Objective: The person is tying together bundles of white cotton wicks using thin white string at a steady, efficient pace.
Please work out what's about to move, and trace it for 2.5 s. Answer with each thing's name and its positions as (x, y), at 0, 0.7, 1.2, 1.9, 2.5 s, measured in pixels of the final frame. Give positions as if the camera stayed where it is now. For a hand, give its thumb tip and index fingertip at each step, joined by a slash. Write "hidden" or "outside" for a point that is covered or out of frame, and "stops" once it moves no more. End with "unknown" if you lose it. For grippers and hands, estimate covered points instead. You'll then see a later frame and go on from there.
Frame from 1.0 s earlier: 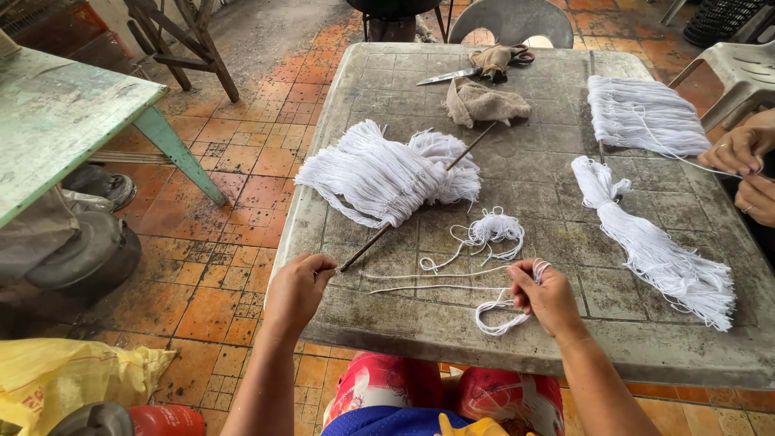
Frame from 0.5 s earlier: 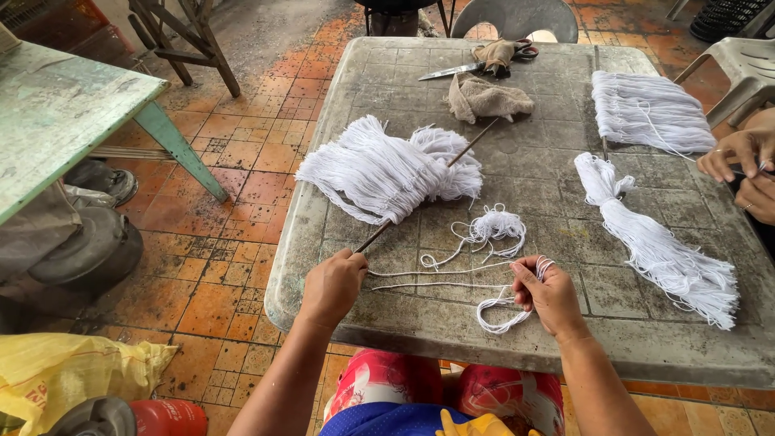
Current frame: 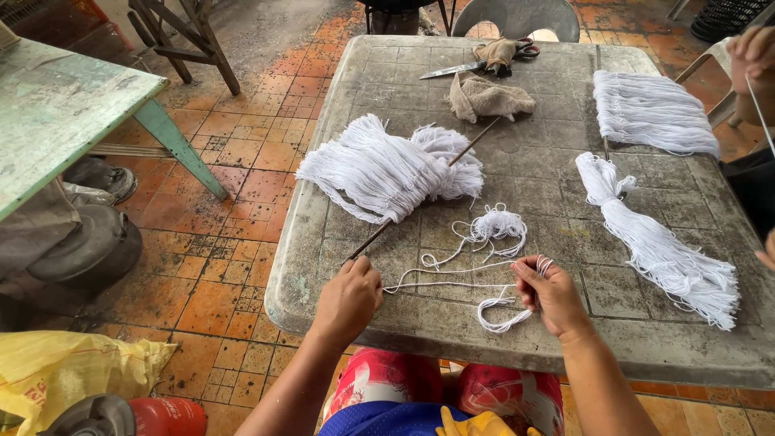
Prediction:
looped thin white string: (504, 300) (479, 271) (477, 250) (455, 249) (465, 246)
left hand: (377, 290)/(371, 293) (443, 262)/(449, 243) (452, 230)/(449, 231) (439, 224)/(437, 225) (445, 229)/(444, 231)
right hand: (522, 265)/(518, 269) (451, 275)/(453, 271) (454, 226)/(454, 225) (450, 234)/(447, 235) (458, 230)/(457, 230)

